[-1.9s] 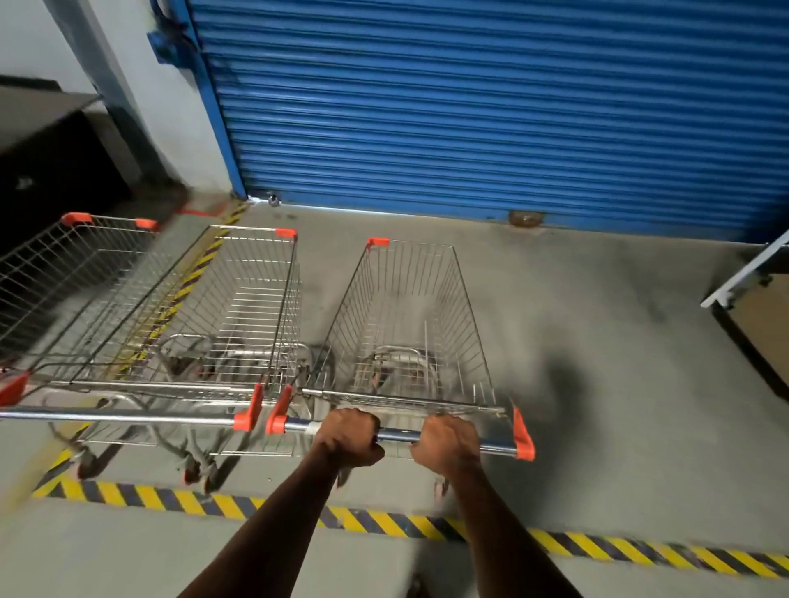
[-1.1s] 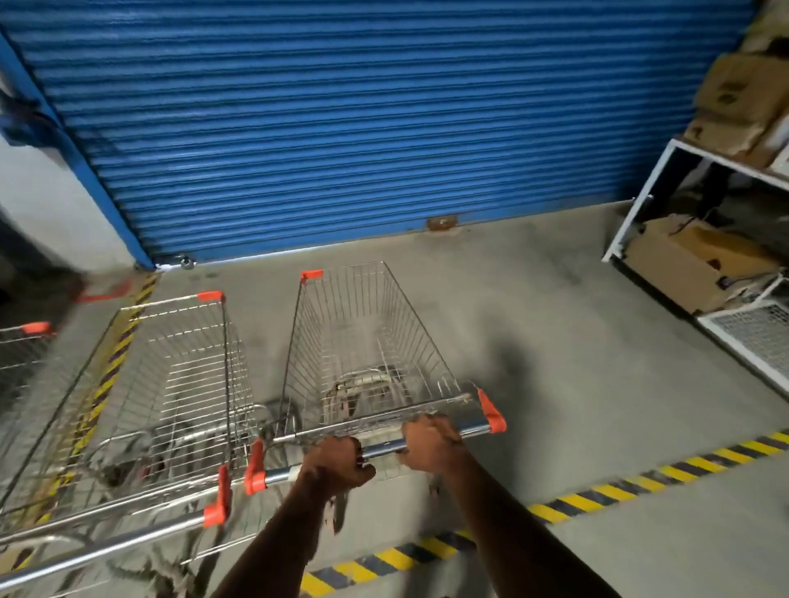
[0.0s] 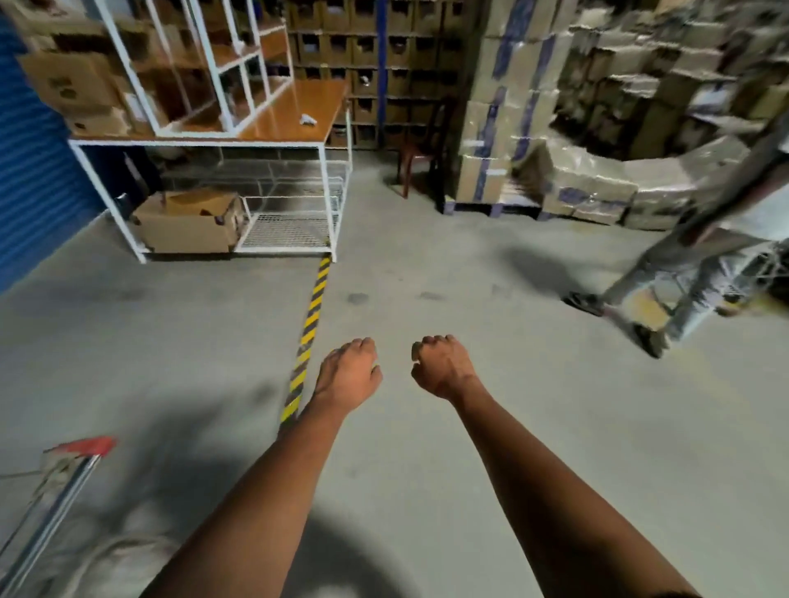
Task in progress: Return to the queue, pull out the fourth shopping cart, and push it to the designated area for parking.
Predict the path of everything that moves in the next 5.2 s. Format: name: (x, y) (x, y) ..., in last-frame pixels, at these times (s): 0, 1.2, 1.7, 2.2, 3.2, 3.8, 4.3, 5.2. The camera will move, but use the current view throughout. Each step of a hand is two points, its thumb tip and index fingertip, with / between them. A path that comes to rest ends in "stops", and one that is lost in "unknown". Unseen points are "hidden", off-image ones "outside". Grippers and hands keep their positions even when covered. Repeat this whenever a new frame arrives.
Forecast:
wire shopping cart with plain chrome handle: hidden (749, 222) (749, 222) (749, 222) (749, 222) (746, 218) (749, 215) (773, 245)
left hand: (377, 367)/(372, 358) outside outside outside outside outside outside outside
right hand: (421, 366)/(419, 358) outside outside outside outside outside outside outside

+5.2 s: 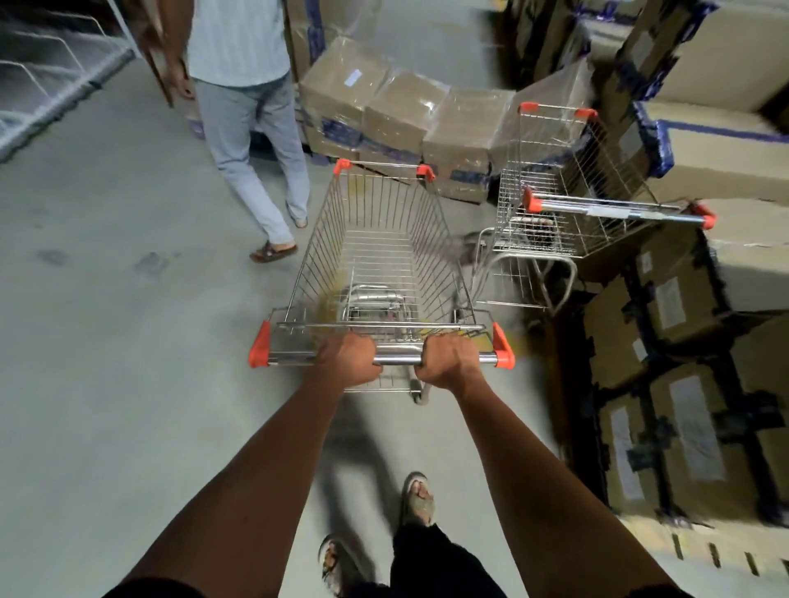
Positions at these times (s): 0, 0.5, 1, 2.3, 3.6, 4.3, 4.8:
wire shopping cart with plain chrome handle: (382, 271) (354, 327) (329, 431) (18, 576) outside outside outside
left hand: (377, 366)/(361, 365) (398, 468)/(380, 458) (464, 593)/outside outside outside outside outside
right hand: (420, 363)/(432, 362) (440, 441)/(454, 440) (496, 550)/(495, 524) (181, 575)/(187, 552) outside outside outside

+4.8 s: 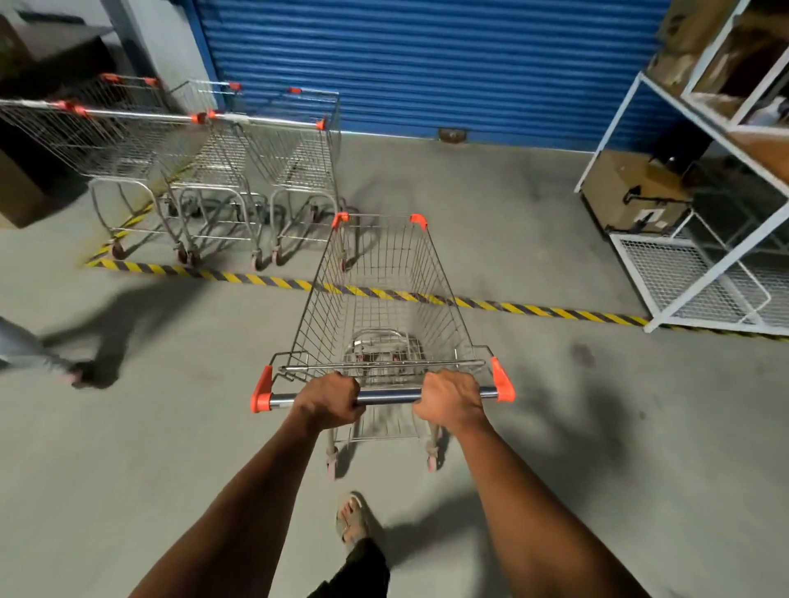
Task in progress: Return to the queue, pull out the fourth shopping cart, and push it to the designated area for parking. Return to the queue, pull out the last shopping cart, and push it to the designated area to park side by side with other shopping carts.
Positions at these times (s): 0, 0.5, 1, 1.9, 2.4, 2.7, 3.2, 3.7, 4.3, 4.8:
wire shopping cart with plain chrome handle: (382, 317) (373, 204) (384, 136) (388, 90) (392, 89) (391, 88) (391, 91) (391, 91) hidden hidden
left hand: (362, 404)/(350, 404) (359, 276)/(350, 277) (370, 191)/(360, 195) (375, 138)/(371, 142) (377, 135)/(373, 139) (378, 135)/(374, 135) (438, 121)/(441, 118) (553, 174)/(556, 170) (735, 454)/(743, 452) outside
right hand: (423, 403)/(434, 401) (403, 277)/(411, 278) (404, 194)/(410, 196) (404, 139)/(410, 142) (405, 138)/(411, 142) (404, 137)/(410, 141) (454, 142)/(460, 134) (573, 214)/(588, 212) (722, 530)/(748, 544) outside

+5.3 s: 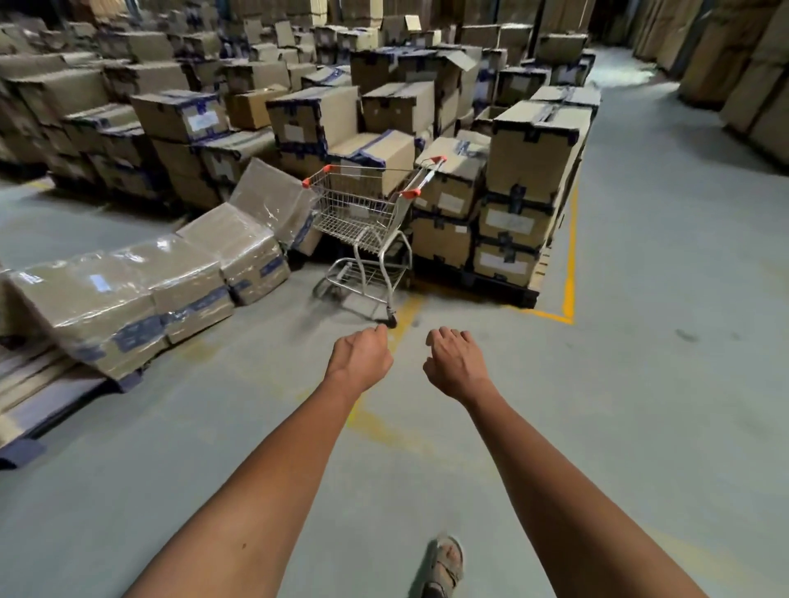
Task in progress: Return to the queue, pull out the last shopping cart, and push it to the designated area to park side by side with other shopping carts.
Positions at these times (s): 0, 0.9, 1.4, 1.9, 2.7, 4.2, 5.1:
wire shopping cart with white handle sleeve: (367, 216) (367, 216) (367, 216) (363, 212) (359, 217) (386, 285) (393, 383)
left hand: (378, 355)/(375, 349) (405, 195)/(406, 195) (422, 173)/(418, 171) (426, 170)/(413, 171) (439, 189)/(423, 184) (485, 207)/(485, 216) (481, 255)/(488, 263)
right hand: (434, 360)/(436, 350) (444, 195)/(445, 191) (438, 175)/(438, 174) (426, 175)/(422, 174) (440, 171)/(433, 171) (474, 200)/(466, 201) (461, 251)/(447, 254)

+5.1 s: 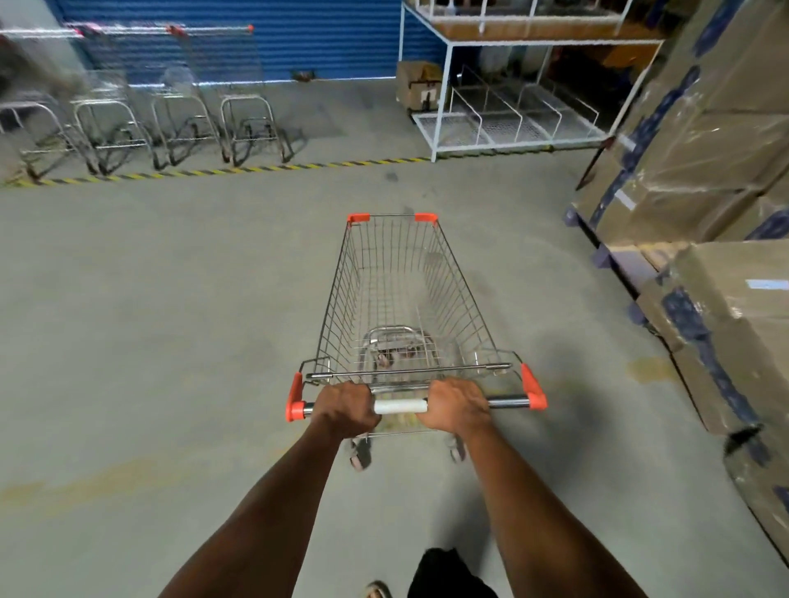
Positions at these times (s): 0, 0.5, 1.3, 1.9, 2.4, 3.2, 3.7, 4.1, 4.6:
wire shopping cart with white handle sleeve: (401, 318) (342, 218) (283, 126) (282, 82) (286, 53) (289, 31) (293, 19) (292, 16) (292, 13)
left hand: (376, 412)/(359, 409) (317, 289)/(310, 289) (261, 175)/(258, 177) (261, 120)/(258, 123) (271, 93)/(266, 79) (276, 56)/(275, 56) (283, 42)/(281, 45) (282, 43)/(280, 38) (282, 37)/(279, 37)
right hand: (415, 412)/(434, 398) (360, 287)/(367, 283) (291, 178)/(300, 177) (286, 122)/(291, 123) (291, 90)/(297, 91) (296, 55)/(301, 58) (299, 43)/(305, 45) (298, 38)/(304, 40) (298, 36)/(303, 38)

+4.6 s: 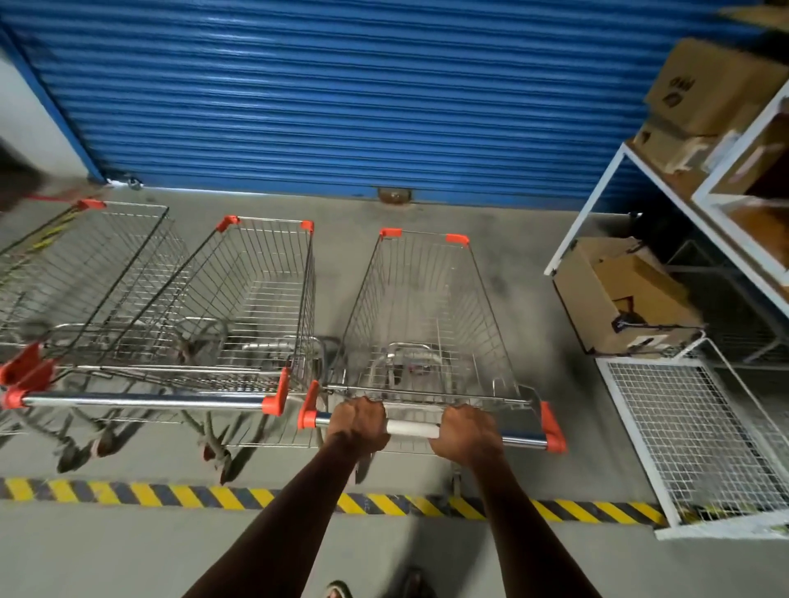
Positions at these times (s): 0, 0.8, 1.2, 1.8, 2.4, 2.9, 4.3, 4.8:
wire shopping cart with one orange front corner: (74, 302) (74, 302) (74, 302) (74, 302) (74, 302) (74, 302) (105, 303) (129, 308)
wire shopping cart with plain chrome handle: (222, 323) (222, 323) (225, 324) (224, 325) (238, 327) (244, 328) (261, 328) (261, 328)
wire shopping cart with white handle sleeve: (427, 339) (428, 332) (419, 340) (390, 340) (389, 340) (374, 337) (287, 305) (287, 305)
left hand: (376, 434)/(366, 431) (386, 428)/(377, 402) (315, 426)/(303, 386) (216, 413)/(216, 399) (232, 413)/(221, 410) (228, 415)/(223, 409) outside outside
right hand: (432, 437)/(447, 423) (402, 436)/(424, 414) (304, 409)/(306, 374) (226, 408)/(257, 391) (245, 413)/(277, 399) (244, 406)/(278, 404) outside outside

